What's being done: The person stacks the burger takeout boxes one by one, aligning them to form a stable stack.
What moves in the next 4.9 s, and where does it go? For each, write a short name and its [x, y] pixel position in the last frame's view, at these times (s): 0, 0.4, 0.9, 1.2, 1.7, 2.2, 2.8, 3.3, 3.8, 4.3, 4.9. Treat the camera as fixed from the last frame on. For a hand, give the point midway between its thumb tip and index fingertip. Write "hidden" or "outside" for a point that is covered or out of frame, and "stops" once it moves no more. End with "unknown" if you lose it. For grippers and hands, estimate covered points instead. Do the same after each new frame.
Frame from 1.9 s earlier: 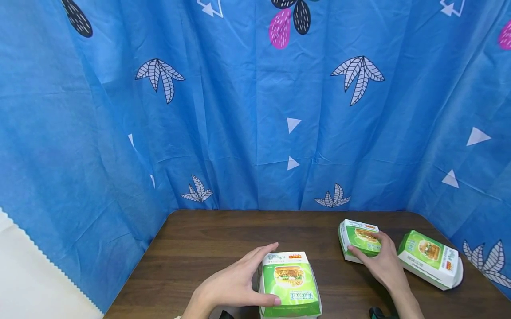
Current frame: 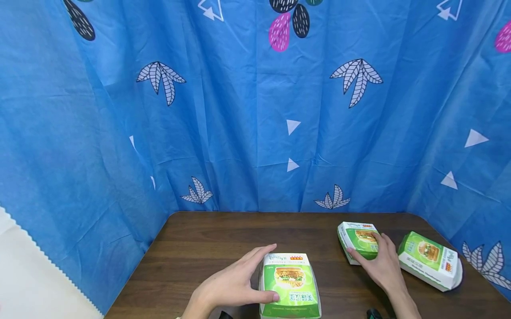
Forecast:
green and white burger box: [359, 243] [357, 242] [356, 242] [355, 240] [355, 236] [354, 229] [352, 223] [350, 221] [347, 221] [341, 223] [334, 226]
right hand: [365, 243] [366, 244] [364, 242] [364, 240] [363, 236] [362, 229] [361, 224] [358, 223] [355, 223] [350, 225] [344, 230]

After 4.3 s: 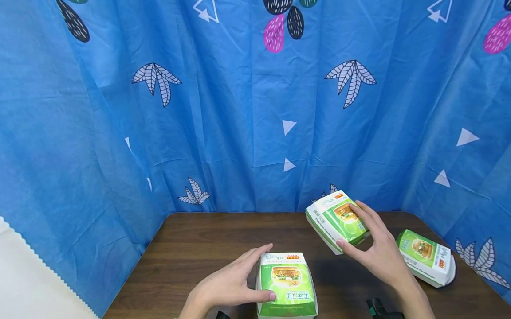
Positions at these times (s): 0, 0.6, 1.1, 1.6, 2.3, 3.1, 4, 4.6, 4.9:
green and white burger box: [337, 222] [329, 225] [324, 229] [317, 233] [309, 239] [301, 245] [294, 251] stops
left hand: [273, 272] [273, 272] [272, 272] [271, 270] [267, 269] [265, 267] [263, 266] stops
right hand: [345, 224] [340, 229] [336, 233] [329, 238] [323, 245] [316, 252] [310, 256] stops

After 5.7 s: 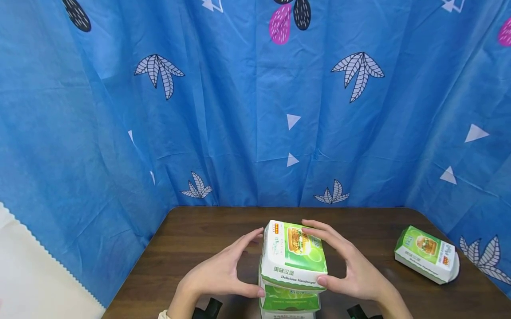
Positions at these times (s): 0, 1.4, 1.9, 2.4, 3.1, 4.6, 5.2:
left hand: [261, 260] [261, 262] [261, 255] [264, 252] [263, 245] [268, 249] [267, 250]
right hand: [312, 255] [309, 256] [310, 255] [316, 247] [332, 221] [385, 208] [391, 210]

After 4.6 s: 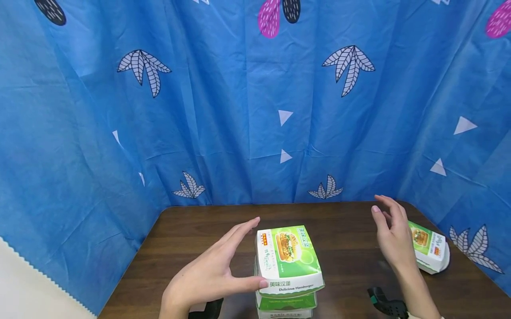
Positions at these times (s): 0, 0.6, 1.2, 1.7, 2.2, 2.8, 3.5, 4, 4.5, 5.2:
green and white burger box: [420, 245] [420, 245] [420, 245] [420, 245] [420, 245] [420, 245] [417, 244] [416, 242] [415, 242] [411, 241]
right hand: [378, 203] [384, 205] [396, 207] [409, 212] [412, 217] [417, 222] [415, 229] [414, 238] stops

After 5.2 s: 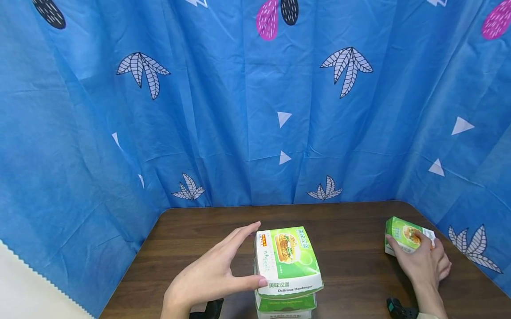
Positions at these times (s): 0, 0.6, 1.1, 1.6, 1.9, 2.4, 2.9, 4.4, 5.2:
green and white burger box: [410, 241] [409, 241] [409, 240] [407, 238] [405, 237] [406, 234] [405, 227] [398, 207] [395, 200]
right hand: [411, 238] [414, 240] [415, 241] [415, 239] [414, 238] [415, 235] [415, 229] [410, 210] [409, 204]

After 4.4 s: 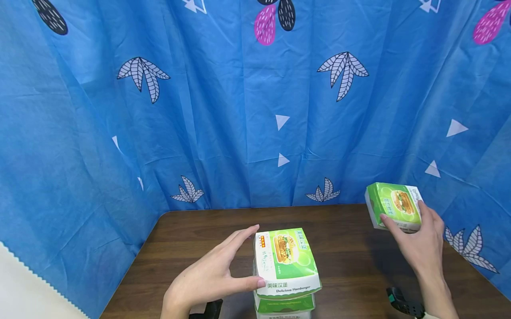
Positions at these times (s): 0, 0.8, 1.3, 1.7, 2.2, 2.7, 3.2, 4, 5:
green and white burger box: [394, 207] [391, 201] [387, 197] [382, 195] [375, 195] [366, 197] [354, 199] [331, 210] [302, 229]
right hand: [407, 211] [405, 205] [401, 202] [395, 203] [389, 204] [382, 207] [372, 210] [352, 216] [322, 226]

